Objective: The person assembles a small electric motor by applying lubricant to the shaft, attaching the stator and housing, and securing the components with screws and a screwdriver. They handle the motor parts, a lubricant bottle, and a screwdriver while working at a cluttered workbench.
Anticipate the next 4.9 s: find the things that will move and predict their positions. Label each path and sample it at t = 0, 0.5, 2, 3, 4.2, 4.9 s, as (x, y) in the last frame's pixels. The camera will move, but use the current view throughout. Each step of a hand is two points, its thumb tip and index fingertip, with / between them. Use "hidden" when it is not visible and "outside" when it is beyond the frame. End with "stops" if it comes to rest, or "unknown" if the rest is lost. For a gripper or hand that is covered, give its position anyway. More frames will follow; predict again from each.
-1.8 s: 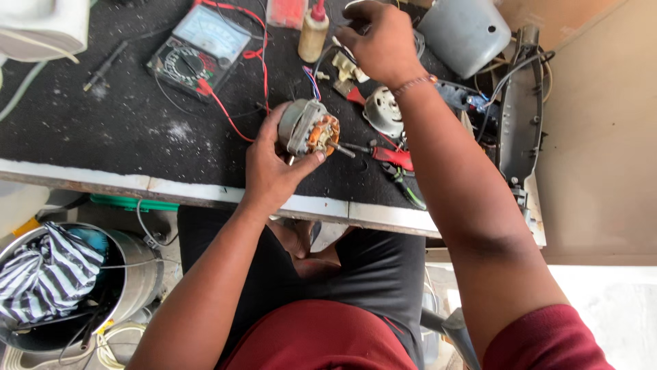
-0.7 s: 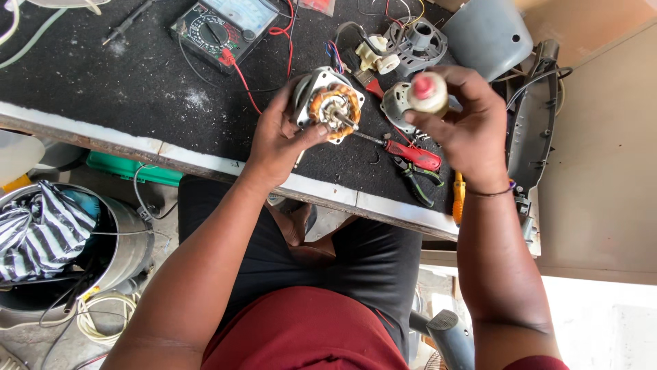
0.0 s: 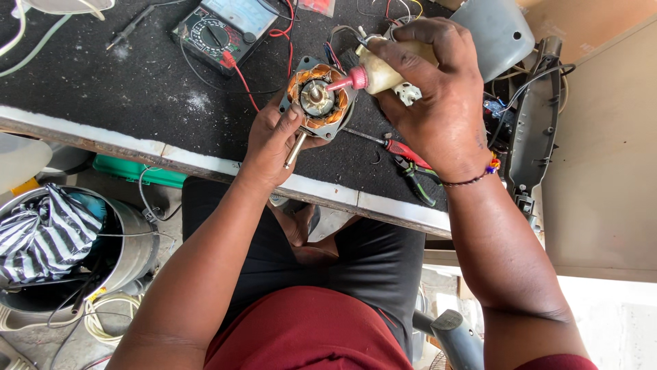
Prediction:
lubricant bottle with red nozzle: (384, 70) (380, 62) (381, 55) (390, 79) (376, 67) (376, 67)
round silver motor end cover: (408, 94) (408, 94) (408, 94) (408, 94) (432, 100) hidden
left hand: (299, 112)/(306, 84) (299, 112)/(310, 86) (296, 109)/(316, 87) (301, 118)/(303, 86) (303, 115)/(298, 78) (311, 122)/(308, 79)
right hand: (374, 76)/(372, 43) (365, 62)/(361, 41) (373, 51)/(358, 36) (374, 92)/(388, 66) (401, 116)/(433, 79) (382, 161)/(385, 69)

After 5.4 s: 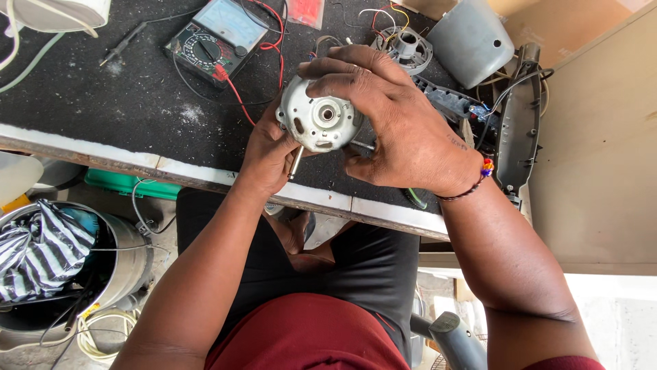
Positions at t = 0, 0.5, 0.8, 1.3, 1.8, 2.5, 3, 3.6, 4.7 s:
electric fan motor with copper windings: (308, 109) (312, 109) (318, 113) (318, 113) (320, 116) (320, 119) (320, 120) (320, 121) (323, 125)
round silver motor end cover: (322, 114) (326, 122) (332, 122) (329, 120) (330, 123) (329, 128) (329, 128) (330, 130) (334, 137)
left hand: (302, 135)/(297, 86) (280, 118)/(299, 87) (285, 118)/(303, 87) (287, 118)/(299, 87) (290, 119)/(299, 88) (291, 125)/(300, 91) (290, 125)/(298, 92) (293, 126)/(300, 92) (325, 144)/(306, 92)
right hand: (344, 150)/(313, 90) (360, 149)/(316, 102) (370, 164)/(338, 86) (318, 187)/(373, 106) (309, 194)/(359, 128) (305, 161)/(359, 88) (300, 161)/(359, 101) (303, 159)/(362, 106) (306, 164)/(364, 112)

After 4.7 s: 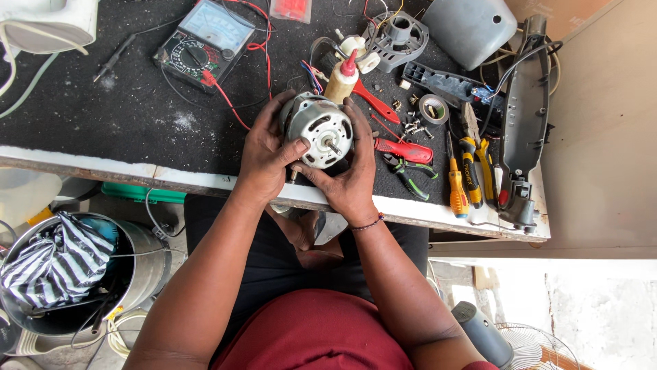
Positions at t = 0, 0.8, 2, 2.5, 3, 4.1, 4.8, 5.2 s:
round silver motor end cover: (322, 135) (324, 134) (315, 131) (315, 131) (311, 124) (313, 119) (313, 118) (314, 124)
white plastic gearbox: (356, 52) (356, 52) (379, 52) (430, 70) (331, 154) (317, 150) (318, 147) (328, 171)
left hand: (312, 143)/(292, 91) (285, 119)/(293, 94) (273, 123)/(285, 98) (274, 123)/(284, 98) (278, 121)/(282, 98) stops
right hand: (295, 165)/(349, 107) (299, 165)/(352, 107) (382, 58)/(380, 33) (423, 102)/(445, 76) (325, 182)/(335, 172) (302, 176)/(330, 163) (305, 175)/(343, 151) (308, 193)/(344, 153)

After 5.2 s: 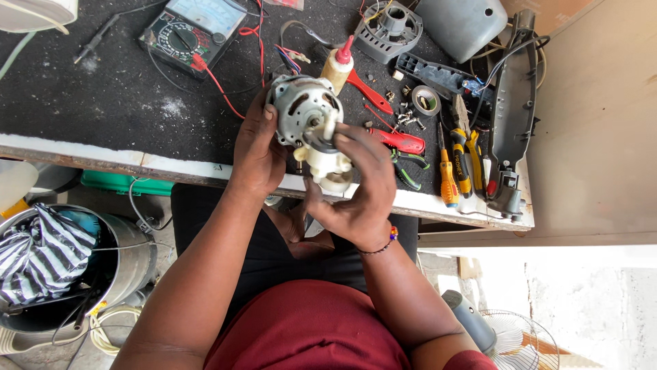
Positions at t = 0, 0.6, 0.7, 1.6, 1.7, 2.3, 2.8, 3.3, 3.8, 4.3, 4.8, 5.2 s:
electric fan motor with copper windings: (300, 104) (299, 109) (300, 109) (303, 121) (306, 123) (305, 125) (308, 126) (308, 129) (302, 122) (303, 124) stops
round silver motor end cover: (308, 112) (309, 118) (309, 119) (327, 131) (329, 133) (323, 138) (323, 138) (322, 140) (318, 133) (325, 134) (326, 136) (323, 142)
white plastic gearbox: (325, 157) (388, 70) (376, 64) (375, 71) stops
green and black cutting pliers: (408, 168) (408, 168) (408, 168) (408, 168) (408, 168) (409, 157) (404, 163) (402, 161) (418, 163) (386, 150) (418, 145) (365, 160)
left hand: (269, 108)/(272, 84) (268, 111)/(274, 84) (268, 110)/(274, 83) (335, 159)/(290, 88) (338, 158)/(296, 88) (324, 164)/(297, 96) (329, 160)/(300, 88) (327, 169)/(310, 90) (323, 161)/(293, 89) (328, 152)/(298, 92) (326, 154)/(299, 88) (323, 168)/(304, 89)
right hand: (305, 180)/(342, 138) (381, 88)/(392, 47) (375, 84)/(378, 43) (318, 167)/(353, 104) (317, 173)/(354, 109) (392, 157)/(398, 143) (400, 151)/(407, 142) (390, 168)/(394, 148) (418, 156)/(425, 138) (379, 166)/(389, 122) (403, 152)/(428, 105) (356, 170)/(361, 136)

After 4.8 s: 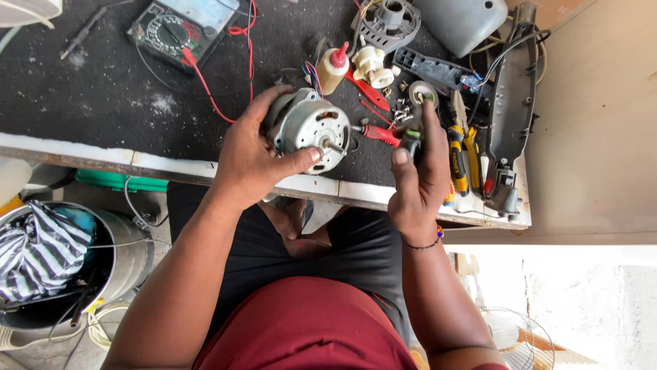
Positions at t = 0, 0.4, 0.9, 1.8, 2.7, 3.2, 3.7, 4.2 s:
lubricant bottle with red nozzle: (332, 70) (332, 70) (332, 70) outside (332, 7) stops
green and black cutting pliers: (411, 146) (360, 159) (368, 154) stops
left hand: (318, 154)/(291, 86) (317, 168)/(296, 86) (316, 164)/(292, 92) (313, 161)/(279, 89) (304, 177)/(298, 92) (286, 167)/(304, 99) (285, 165)/(303, 100) (287, 172)/(303, 101)
right hand: (396, 152)/(422, 104) (351, 168)/(356, 134) (341, 87)/(360, 46) outside (301, 170)/(326, 114) (293, 170)/(332, 111) (290, 169)/(329, 110) (286, 171)/(324, 112)

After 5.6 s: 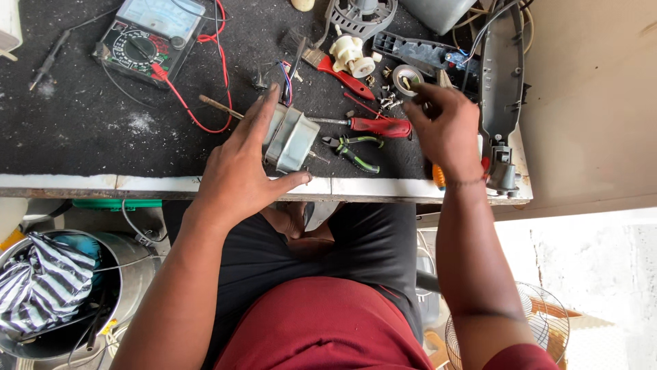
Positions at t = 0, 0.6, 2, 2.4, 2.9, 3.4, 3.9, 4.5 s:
electric fan motor with copper windings: (282, 135) (282, 134) (282, 120) (287, 120) stops
round silver motor end cover: (299, 144) (300, 140) (301, 123) (306, 125) (308, 129) stops
green and black cutting pliers: (352, 150) (352, 150) (342, 141) (365, 138) (376, 147) stops
small metal screw: hidden hidden hidden hidden (339, 151) (330, 169) (331, 182) (333, 179)
left hand: (306, 181)/(273, 86) (314, 168)/(280, 102) (315, 150)/(277, 88) (319, 152)/(282, 92) (317, 172)/(286, 114) (329, 175)/(324, 155) (323, 184)/(330, 172) (325, 179)/(325, 171)
right hand: (406, 104)/(410, 88) (402, 101)/(394, 98) (339, 146)/(336, 135) (352, 133)/(357, 122) (338, 161)/(351, 143) (331, 178)/(336, 164) (331, 187)/(336, 175) (331, 186)/(338, 176)

